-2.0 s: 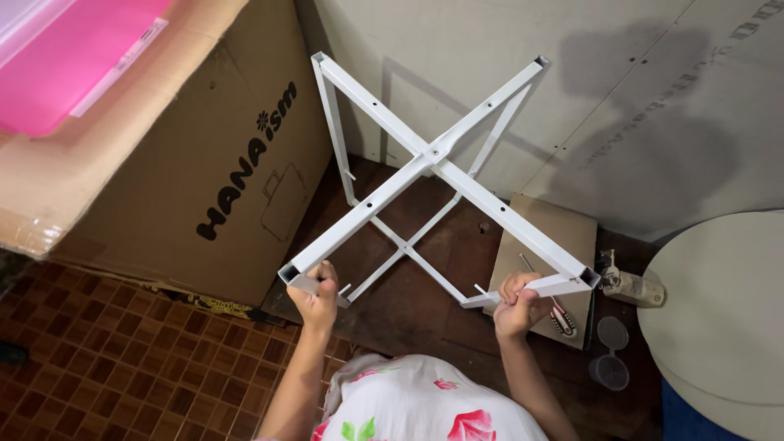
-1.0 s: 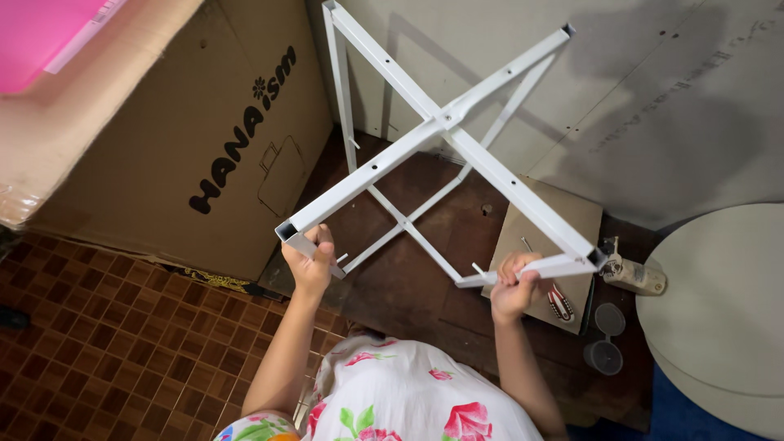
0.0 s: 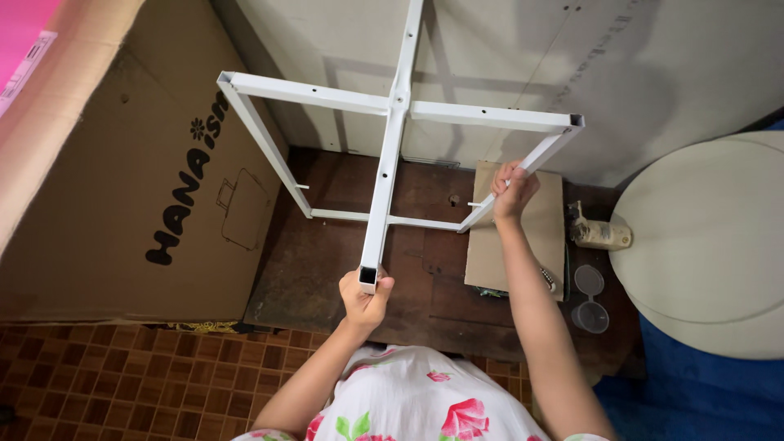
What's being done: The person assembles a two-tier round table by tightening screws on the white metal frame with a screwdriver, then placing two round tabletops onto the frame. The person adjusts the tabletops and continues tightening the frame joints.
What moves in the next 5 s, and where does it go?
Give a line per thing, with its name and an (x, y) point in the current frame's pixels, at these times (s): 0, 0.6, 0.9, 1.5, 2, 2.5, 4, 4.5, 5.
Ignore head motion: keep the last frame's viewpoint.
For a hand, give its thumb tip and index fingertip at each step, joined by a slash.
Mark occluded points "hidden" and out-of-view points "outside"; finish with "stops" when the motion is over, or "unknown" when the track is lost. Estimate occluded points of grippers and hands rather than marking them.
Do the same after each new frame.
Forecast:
white metal table frame: (398, 105) (383, 114) (374, 109) (368, 100) (375, 109) (397, 121) (402, 131) stops
smaller round cream tabletop: (701, 233) (701, 233) (701, 233) (701, 233) (701, 233) (701, 233) (701, 233) (684, 236) (727, 242)
left hand: (392, 278)/(383, 286) (361, 278)/(353, 291) (314, 261)/(313, 262) (309, 258)/(310, 260) (324, 274)/(323, 276) (354, 288)/(307, 280) (530, 294)/(527, 269) (509, 300)/(507, 278) (497, 297)/(498, 282)
right hand: (523, 171)/(508, 178) (517, 194)/(501, 197) (496, 222)/(487, 228) (487, 213)/(479, 215) (498, 216)/(490, 220) (578, 228)/(571, 199) (774, 269)/outside (733, 247)/(766, 258) (776, 286)/outside

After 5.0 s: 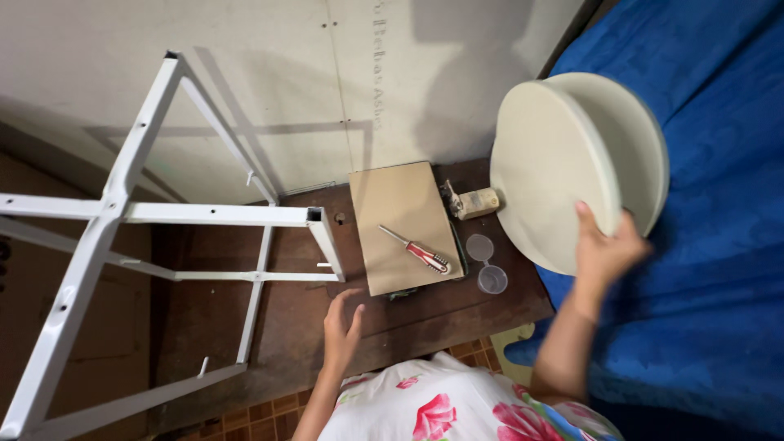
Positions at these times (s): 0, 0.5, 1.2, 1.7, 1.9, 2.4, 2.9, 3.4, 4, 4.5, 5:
white metal table frame: (111, 208) (111, 208) (111, 208) (110, 204) (115, 204) (124, 210) (111, 215) (132, 209) (150, 211) (128, 205) (128, 205)
smaller round cream tabletop: (554, 179) (544, 294) (319, 306) (253, 277) (222, 272) (218, 254) (221, 248) (240, 271) (244, 272) (236, 270) (236, 270)
left hand: (361, 307)/(357, 292) (362, 334)/(339, 282) (223, 376)/(179, 381) (113, 402)/(104, 384) (125, 399)/(113, 383) (138, 401)/(126, 392) (124, 409)/(112, 398) (127, 409)/(132, 400) (139, 411)/(104, 400) (239, 345)/(211, 339) (293, 306)/(265, 280)
right hand: (581, 211)/(604, 212) (593, 355)/(627, 363) (404, 325)/(406, 311) (320, 318)/(330, 306) (294, 314)/(303, 304) (284, 288)/(299, 273) (295, 274)/(300, 256) (315, 283)/(309, 275) (313, 292)/(311, 283) (351, 293)/(343, 282) (535, 268)/(539, 251)

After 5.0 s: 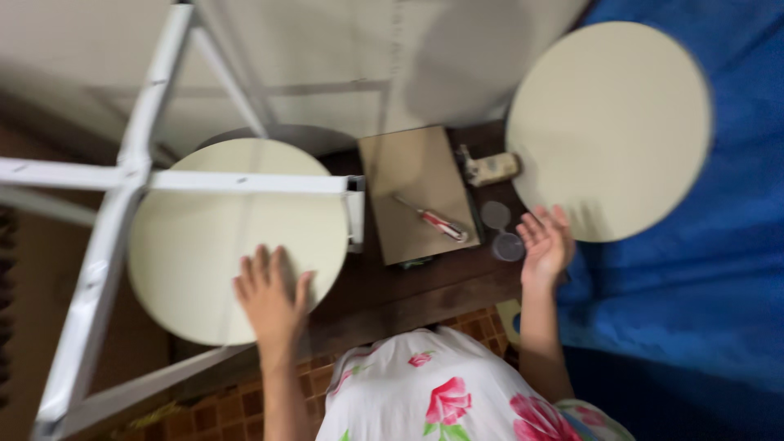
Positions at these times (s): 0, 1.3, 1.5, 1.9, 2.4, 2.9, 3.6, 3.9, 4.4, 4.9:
larger round cream tabletop: (609, 131) (604, 143) (600, 133) (524, 73) (421, 17) (241, 145) (141, 187) (146, 188) stops
left hand: (307, 271)/(276, 246) (296, 273)/(273, 251) (292, 284)/(273, 265) (271, 372)/(226, 359) outside outside outside outside outside outside
right hand: (550, 226)/(554, 208) (633, 224)/(636, 244) (623, 223)/(629, 237) (578, 185)/(580, 184) (508, 104)/(488, 110) (431, 69)/(398, 77) (291, 101)/(274, 104) (294, 94)/(278, 100) (321, 109)/(295, 122) (321, 113)/(291, 113)

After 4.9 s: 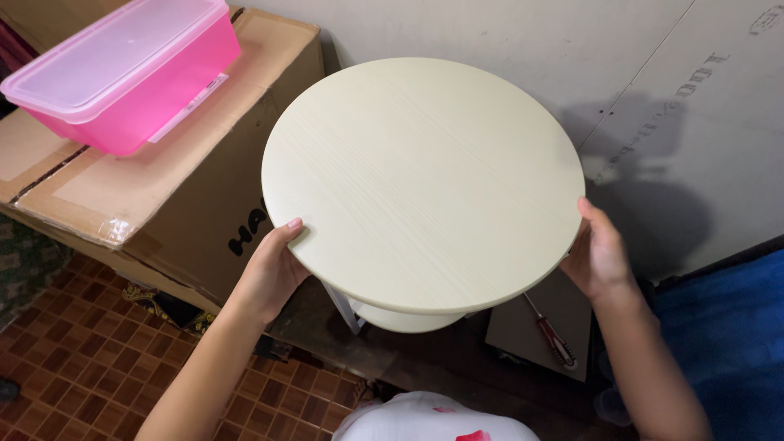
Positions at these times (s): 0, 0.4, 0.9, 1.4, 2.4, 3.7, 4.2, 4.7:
larger round cream tabletop: (423, 184) (426, 182) (419, 171) (414, 165) (402, 159) (402, 159) (403, 158) (430, 169)
left hand: (296, 220)/(318, 221) (299, 225)/(325, 225) (287, 250)/(320, 235) (292, 254)/(332, 265) (268, 266)/(295, 241) (189, 211)/(207, 180) (234, 128)/(261, 120) (252, 138)/(258, 89)
right hand: (585, 200)/(549, 190) (591, 186)/(554, 174) (593, 227)/(586, 199) (561, 225)/(573, 191) (543, 232)/(566, 194) (570, 122)/(553, 102) (524, 118)/(507, 109) (583, 143)/(566, 108)

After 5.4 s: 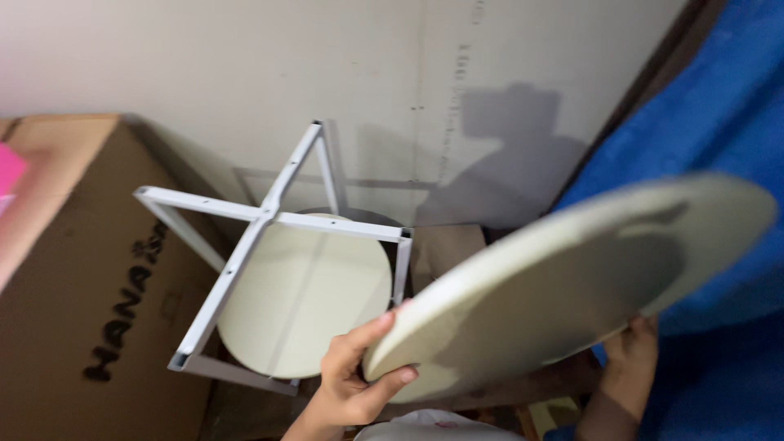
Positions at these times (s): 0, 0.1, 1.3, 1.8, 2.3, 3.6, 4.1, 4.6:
larger round cream tabletop: (570, 288) (611, 321) (615, 283) (607, 266) (616, 254) (634, 246) stops
left hand: (409, 365)/(388, 309) (440, 350)/(431, 307) (565, 180)/(577, 192) (554, 178)/(559, 189) (579, 218)/(563, 209) (610, 259)/(600, 228) (482, 348)/(494, 311) (230, 378)/(221, 369)
right hand: (633, 312)/(633, 276) (657, 351)/(664, 309) (636, 335)/(656, 345) (631, 308)/(649, 316) (640, 287)/(657, 295) (627, 293)/(656, 284) (598, 302)/(595, 295) (408, 312)/(399, 308)

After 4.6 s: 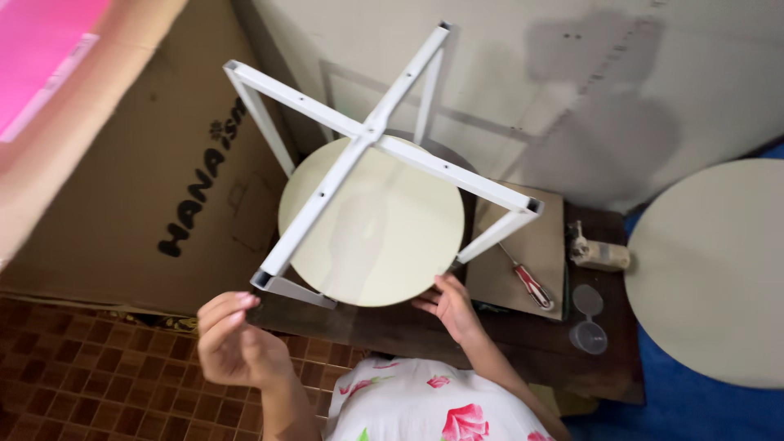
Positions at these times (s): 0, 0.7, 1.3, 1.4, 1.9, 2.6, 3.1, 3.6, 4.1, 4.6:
white metal table frame: (370, 134) (367, 137) (356, 137) (354, 138) (357, 129) stops
smaller round cream tabletop: (371, 220) (371, 221) (397, 183) (400, 189) (426, 268) (486, 346) (663, 343) (659, 270) (628, 258) (649, 247)
left hand: (251, 323)/(242, 310) (286, 300)/(291, 272) (286, 300)/(294, 273) (284, 303)/(291, 272) (375, 324)/(361, 294) (401, 294)/(402, 279) (584, 212)/(594, 218) (643, 162)/(650, 176) (609, 170)/(614, 182) (628, 203)/(619, 192)
right hand: (439, 276)/(429, 269) (415, 251)/(425, 242) (428, 234)/(446, 223) (427, 240)/(444, 232) (460, 321)/(474, 317) (562, 413)/(579, 400) (689, 423)/(707, 431) (658, 334)/(670, 338) (635, 312)/(646, 318) (653, 301)/(665, 307)

